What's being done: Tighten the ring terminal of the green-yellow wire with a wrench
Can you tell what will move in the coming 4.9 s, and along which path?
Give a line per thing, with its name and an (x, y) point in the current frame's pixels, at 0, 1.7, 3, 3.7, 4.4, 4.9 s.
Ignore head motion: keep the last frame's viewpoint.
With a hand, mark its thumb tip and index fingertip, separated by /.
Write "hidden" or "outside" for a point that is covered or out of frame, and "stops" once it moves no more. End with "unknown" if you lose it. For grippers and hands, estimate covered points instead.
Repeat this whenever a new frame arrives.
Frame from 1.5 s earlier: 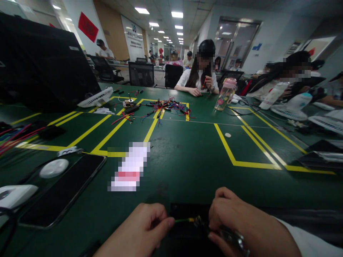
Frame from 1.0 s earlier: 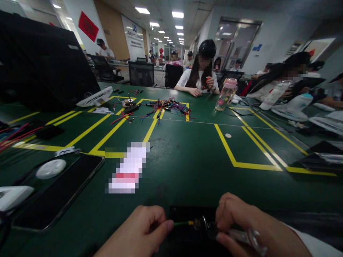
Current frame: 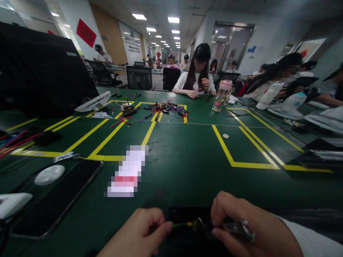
silver open-end wrench: (228, 227) (224, 239) (225, 238) (227, 230) (224, 233) (235, 230)
right hand: (224, 234)/(220, 232) (220, 236)/(219, 241) (219, 234)/(220, 240) (221, 233)/(219, 233) (222, 237)/(214, 238) (226, 235)/(223, 231)

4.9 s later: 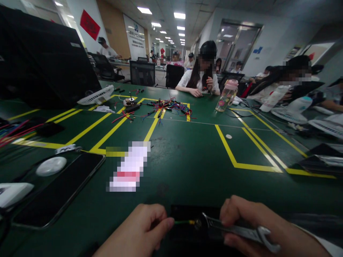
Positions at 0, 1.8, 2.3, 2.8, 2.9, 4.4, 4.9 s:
silver open-end wrench: (238, 231) hidden (235, 223) (225, 237) (225, 236) hidden (227, 229)

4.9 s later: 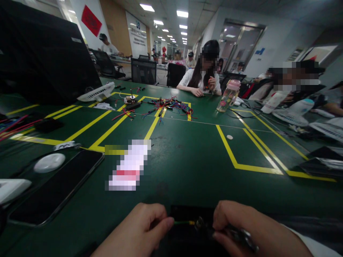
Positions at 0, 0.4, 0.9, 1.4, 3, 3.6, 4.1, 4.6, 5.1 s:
silver open-end wrench: (228, 231) (230, 230) (231, 228) (226, 235) (228, 235) (238, 227) (228, 233) (235, 214) (228, 233)

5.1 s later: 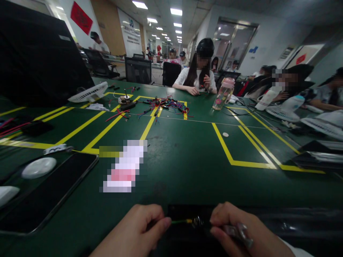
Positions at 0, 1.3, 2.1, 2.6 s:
silver open-end wrench: (225, 228) (223, 231) (231, 222) hidden
right hand: (216, 225)/(214, 231) (217, 231)/(214, 238) (220, 223)/(222, 226) unknown

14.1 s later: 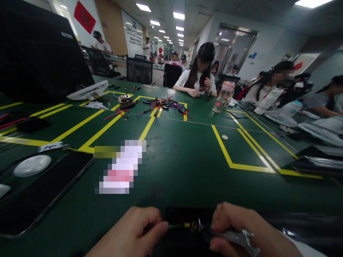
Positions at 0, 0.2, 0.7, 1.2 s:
silver open-end wrench: (226, 235) (222, 234) (220, 221) (225, 234)
right hand: (201, 221)/(209, 222) (208, 230)/(211, 231) (214, 237)/(210, 236) (214, 243)/(221, 242)

